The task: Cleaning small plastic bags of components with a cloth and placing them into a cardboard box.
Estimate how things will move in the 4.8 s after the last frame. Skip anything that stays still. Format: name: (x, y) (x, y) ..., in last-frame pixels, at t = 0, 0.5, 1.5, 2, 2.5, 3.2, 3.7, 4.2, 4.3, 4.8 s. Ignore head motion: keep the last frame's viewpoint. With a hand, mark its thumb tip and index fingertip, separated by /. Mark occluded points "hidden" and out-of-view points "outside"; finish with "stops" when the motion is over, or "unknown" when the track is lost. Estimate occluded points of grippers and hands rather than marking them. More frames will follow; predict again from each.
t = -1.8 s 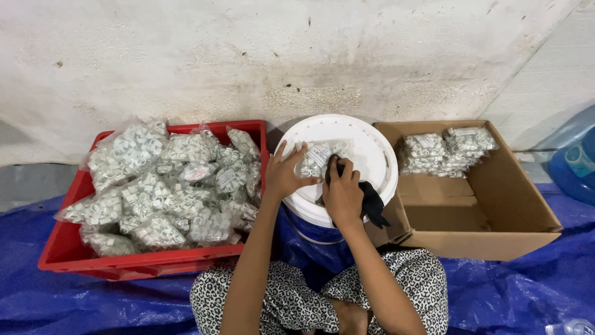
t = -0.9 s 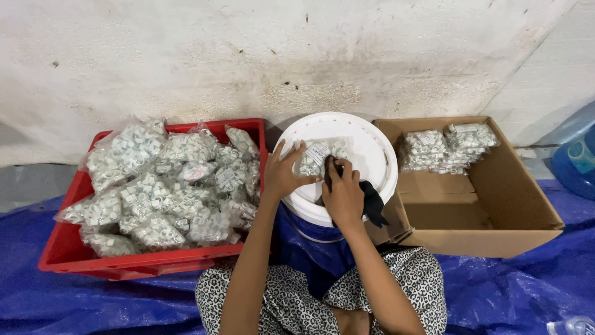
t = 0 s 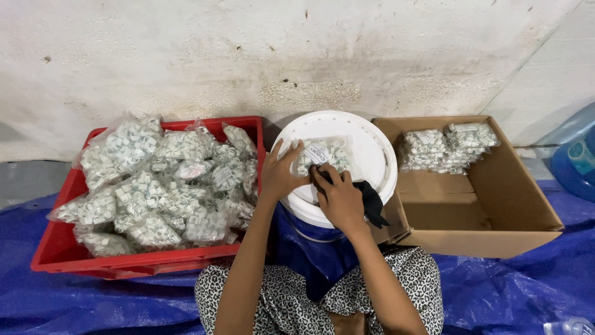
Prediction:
right hand: (320, 192)/(315, 175) (325, 187)/(330, 166) stops

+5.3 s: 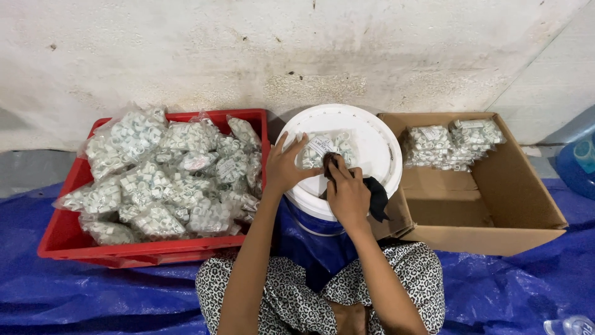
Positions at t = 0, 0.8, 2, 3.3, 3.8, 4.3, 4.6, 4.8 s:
dark brown cloth: (366, 188) (366, 188) (364, 185) (370, 183) (369, 184) (373, 175) (379, 173) (380, 172)
right hand: (331, 181)/(329, 163) (331, 181)/(329, 163) (325, 177)/(324, 157) (329, 180)/(322, 162) (340, 172)/(341, 153) (364, 154)/(367, 140) (364, 151)/(369, 137) (370, 148)/(372, 132)

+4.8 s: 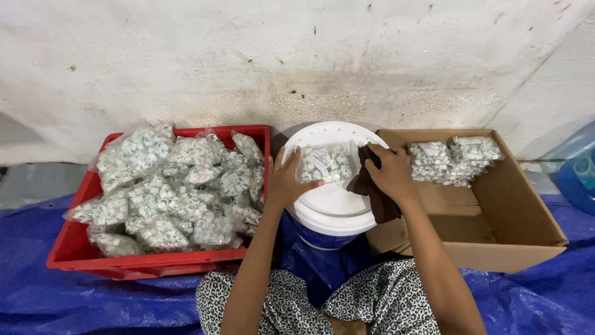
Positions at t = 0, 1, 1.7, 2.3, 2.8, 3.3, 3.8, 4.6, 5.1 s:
clear bag of white components: (325, 164) (324, 165) (288, 127) (320, 131) (326, 135) (326, 137) (322, 142) (432, 182) (432, 182)
dark brown cloth: (375, 185) (221, 224) stops
left hand: (324, 185)/(300, 148) (307, 160)/(296, 153) (288, 127)/(277, 120) (313, 144)/(309, 139) (311, 153)/(308, 147) (319, 154)/(314, 146) (312, 154)/(307, 149) (344, 139)/(347, 131) (270, 181)/(274, 173)
right hand: (368, 162)/(371, 147) (345, 160)/(352, 149) (333, 126)/(340, 115) (354, 146)/(355, 135) (354, 150)/(352, 140) (358, 150)/(357, 140) (358, 154)/(358, 144) (359, 152)/(352, 140) (308, 175)/(304, 162)

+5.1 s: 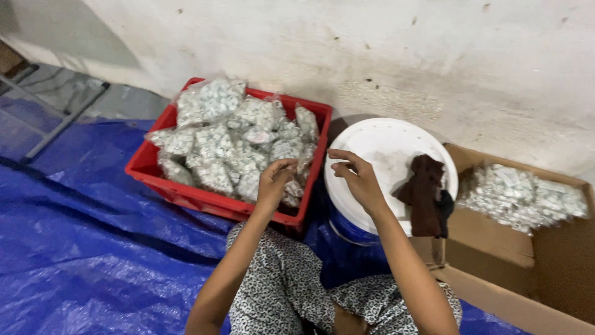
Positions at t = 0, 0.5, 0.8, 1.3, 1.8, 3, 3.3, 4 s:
clear bag of white components: (215, 145) (215, 145) (273, 168) (282, 148) (344, 147) (365, 158) (361, 160) (360, 162)
dark brown cloth: (426, 195) (426, 195) (426, 195) (426, 195) (426, 195) (394, 182) stops
left hand: (291, 169)/(295, 161) (259, 165)/(253, 158) (271, 170)/(253, 166) (268, 129)/(255, 144) (331, 151)/(314, 135) (352, 173)/(337, 148) (351, 174)/(337, 146) (356, 176)/(328, 140)
right hand: (333, 165)/(329, 151) (292, 183)/(292, 176) (285, 184)/(294, 176) (290, 174)/(287, 149) (365, 169)/(350, 148) (382, 164)/(375, 157) (378, 163)/(371, 156) (376, 162)/(369, 155)

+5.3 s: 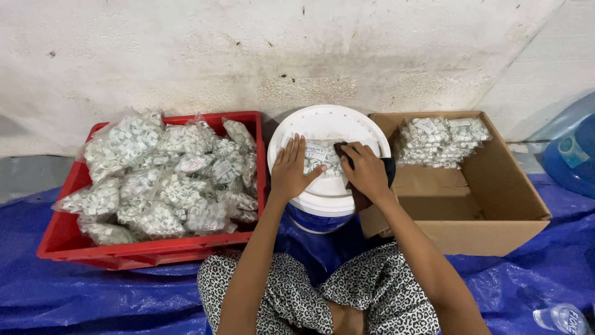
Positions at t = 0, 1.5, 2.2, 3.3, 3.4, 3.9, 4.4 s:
right hand: (345, 156)/(342, 148) (337, 163)/(333, 154) (343, 162)/(332, 154) (342, 168)/(336, 158) (332, 174)/(323, 161) (344, 167)/(343, 155) (344, 173)/(338, 162)

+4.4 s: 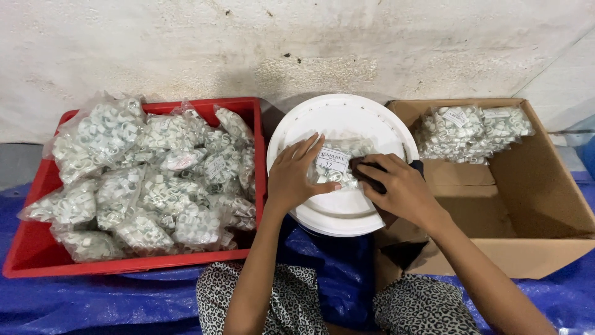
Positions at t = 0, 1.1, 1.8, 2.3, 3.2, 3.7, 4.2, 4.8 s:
dark brown cloth: (383, 188) (384, 185) (386, 178) (389, 182) (387, 184) (385, 189) (377, 200) (380, 195)
right hand: (365, 181)/(358, 168) (362, 170)/(352, 163) (370, 159)/(360, 145) (375, 166)/(366, 154) (370, 170)/(362, 159) (373, 179)/(362, 171) (352, 196)/(344, 186) (362, 187)/(352, 172)

